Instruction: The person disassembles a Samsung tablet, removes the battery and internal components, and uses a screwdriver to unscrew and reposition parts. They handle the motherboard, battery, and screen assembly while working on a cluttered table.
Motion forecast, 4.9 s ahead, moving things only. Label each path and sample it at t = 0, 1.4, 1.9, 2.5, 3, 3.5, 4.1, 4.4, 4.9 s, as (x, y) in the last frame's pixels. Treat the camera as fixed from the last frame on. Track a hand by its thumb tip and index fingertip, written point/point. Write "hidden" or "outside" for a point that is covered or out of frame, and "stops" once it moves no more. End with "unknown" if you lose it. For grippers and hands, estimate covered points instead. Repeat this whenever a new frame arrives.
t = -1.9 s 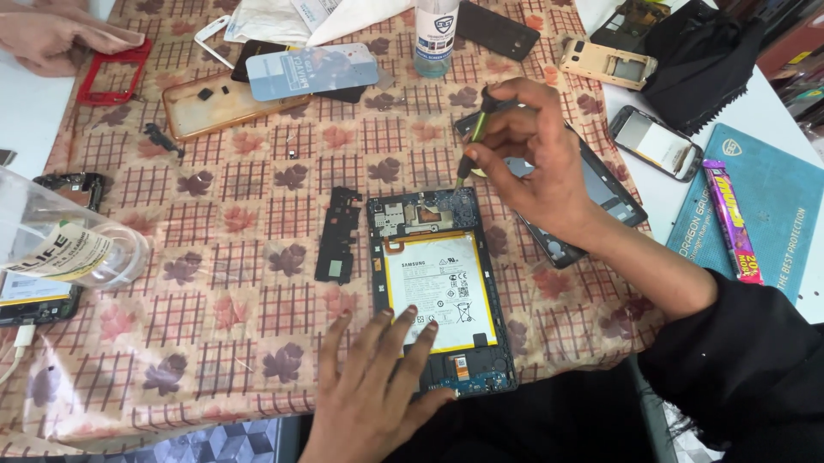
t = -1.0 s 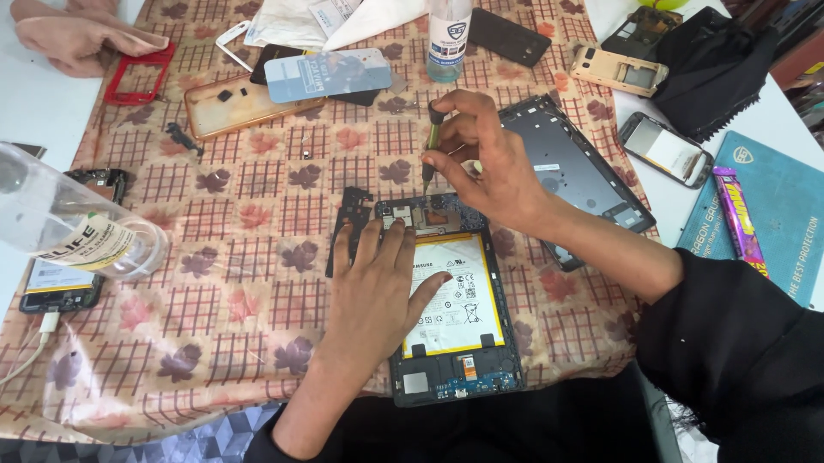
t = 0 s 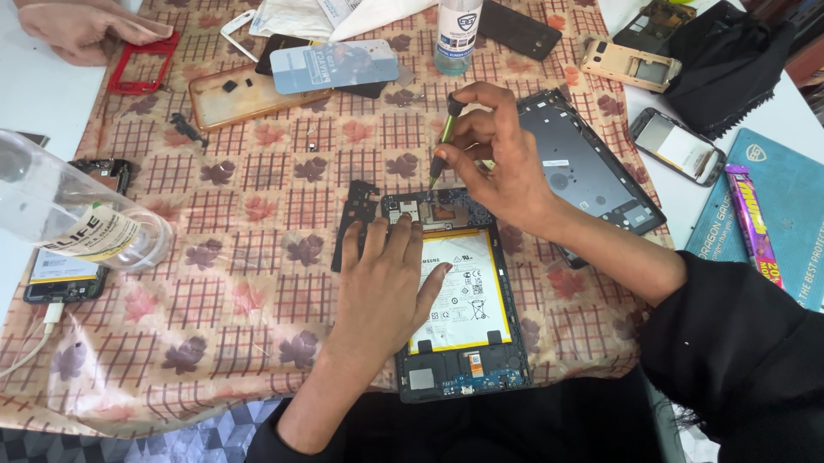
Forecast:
black and green precision screwdriver: (443, 141) (454, 149) (453, 152) (455, 152) (443, 151) (438, 150) (424, 155) stops
left hand: (446, 268)/(413, 227) (413, 214)/(421, 197) (413, 215)/(421, 198) (414, 213)/(421, 204) (412, 214)/(422, 199) (409, 212)/(418, 198) (411, 214)/(416, 199) stops
right hand: (444, 148)/(467, 94) (454, 155)/(484, 107) (454, 160)/(481, 112) (454, 162)/(483, 115) (447, 166)/(462, 112) (419, 162)/(451, 112) (425, 172)/(438, 124) (428, 172)/(437, 118) (416, 174)/(435, 113)

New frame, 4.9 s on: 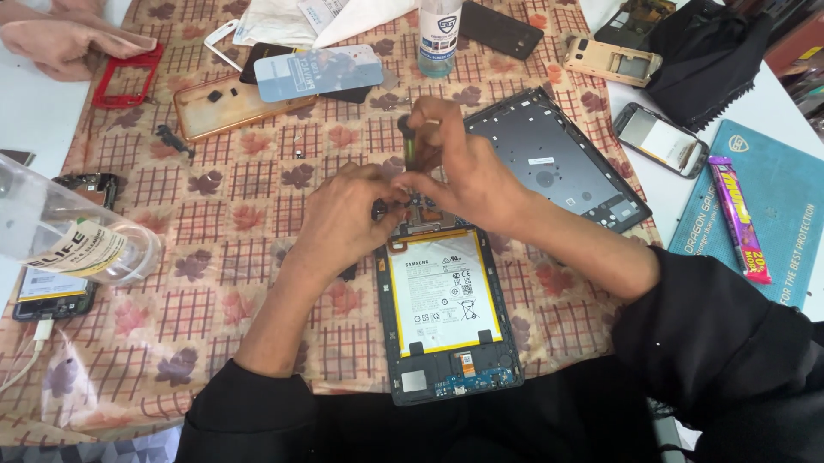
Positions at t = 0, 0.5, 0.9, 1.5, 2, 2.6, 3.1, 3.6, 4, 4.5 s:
black and green precision screwdriver: (409, 153) (480, 111) (555, 168) (637, 106) (614, 84) (531, 108) (534, 109) (532, 113) (533, 112) (539, 112)
yellow toothbrush: hidden (496, 176) (524, 193) (612, 136) (624, 130) (623, 151) stops
left hand: (399, 217)/(400, 205) (403, 219)/(411, 206) (404, 213)/(406, 204) (407, 212)/(408, 204) (406, 212)/(408, 204) (405, 213)/(407, 203) outside (550, 412)/(564, 376) (557, 386)/(573, 337) (425, 105)/(442, 74)
right hand: (402, 176)/(417, 114) (483, 120)/(471, 72) (539, 209)/(546, 196) (612, 139)/(623, 135) (600, 120)/(578, 84) (519, 128)/(549, 64) (524, 129)/(554, 64) (522, 127)/(555, 73) (528, 127)/(560, 78) (528, 131)/(567, 80)

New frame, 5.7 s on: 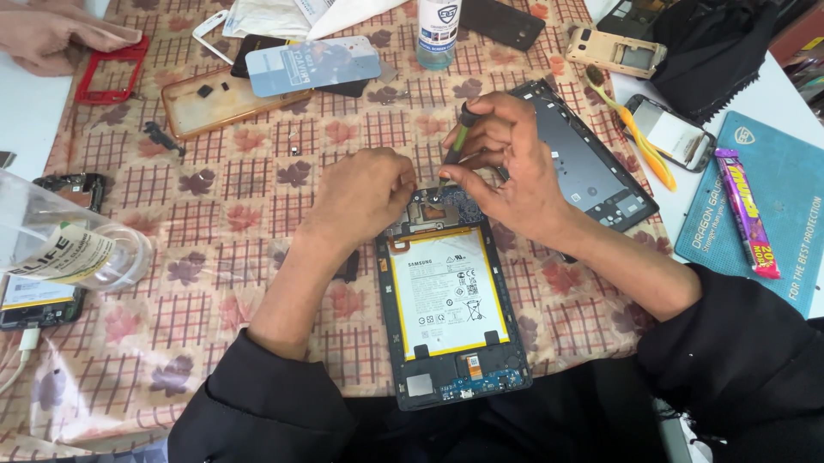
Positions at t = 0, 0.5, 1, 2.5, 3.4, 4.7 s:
left hand: (407, 185)/(406, 185) (408, 191)/(411, 187) (410, 191)/(416, 191) (426, 190)/(419, 187) (421, 194)/(429, 191) (548, 270)/(587, 220)
right hand: (447, 171)/(477, 104) (454, 160)/(462, 106) (465, 155)/(482, 100) (470, 159)/(493, 104) (472, 157)/(498, 106) (467, 161)/(499, 111)

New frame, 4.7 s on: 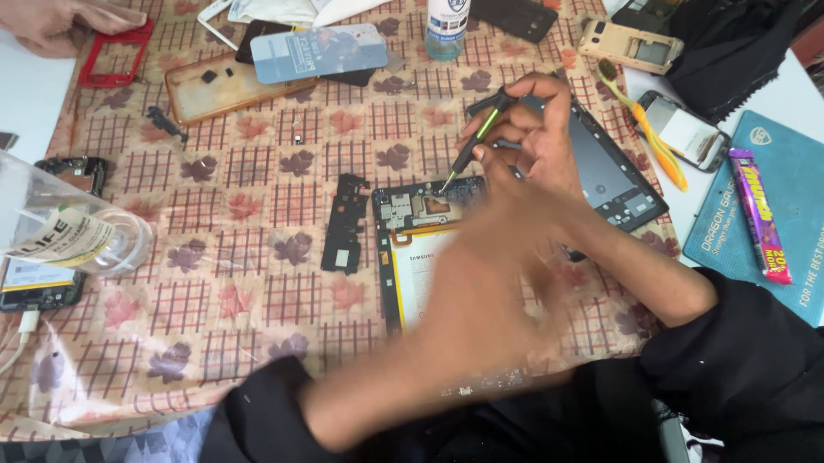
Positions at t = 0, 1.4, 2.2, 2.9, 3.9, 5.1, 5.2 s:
black and green precision screwdriver: (475, 139) (476, 135) (485, 126) (492, 123) (473, 149) stops
left hand: (563, 263)/(607, 211) (697, 459)/(750, 410) (416, 183)/(431, 182) (418, 186)/(435, 187) (418, 187)/(433, 183) (430, 189)/(433, 186) (431, 189)/(432, 186)
right hand: (479, 149)/(515, 97) (480, 146)/(512, 92) (488, 139)/(520, 80) (497, 133)/(535, 85) (469, 169)/(500, 124) (473, 164)/(502, 115) (475, 162)/(504, 112)

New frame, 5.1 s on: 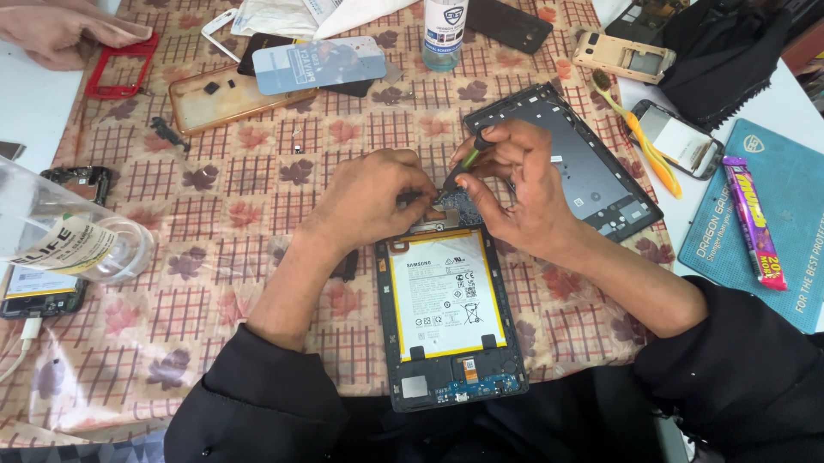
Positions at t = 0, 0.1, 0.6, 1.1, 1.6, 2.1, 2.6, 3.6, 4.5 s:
black and green precision screwdriver: (463, 163) (464, 161) (469, 154) (468, 158) (467, 159) (469, 158) (471, 159) (457, 154) (439, 167)
right hand: (465, 179)/(491, 131) (467, 176)/(493, 128) (468, 167)/(499, 116) (469, 172)/(499, 122) (469, 174)/(497, 127) (470, 174)/(498, 126) (470, 172)/(500, 125) (449, 170)/(479, 117) (422, 189)/(452, 132)

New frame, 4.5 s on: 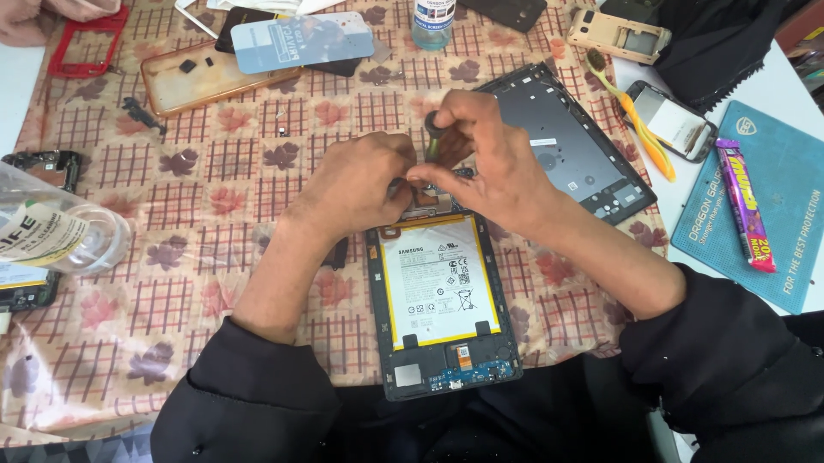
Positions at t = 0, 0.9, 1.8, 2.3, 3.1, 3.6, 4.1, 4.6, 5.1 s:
black and green precision screwdriver: (433, 148) (441, 144) (437, 144) (517, 77) (544, 82) (467, 82) (384, 106) (379, 112) (382, 113)
left hand: (404, 189)/(405, 182) (396, 184)/(408, 175) (395, 182)/(405, 175) (389, 179)/(402, 175) (368, 182)/(385, 172) (358, 176)/(377, 165) (340, 180)/(369, 155) stops
right hand: (414, 171)/(446, 110) (422, 161)/(463, 99) (418, 164)/(457, 105) (526, 93)/outside (537, 105)/(582, 38) (457, 110)/(498, 33) (382, 131)/(401, 51) (379, 137)/(401, 63) (381, 139)/(401, 66)

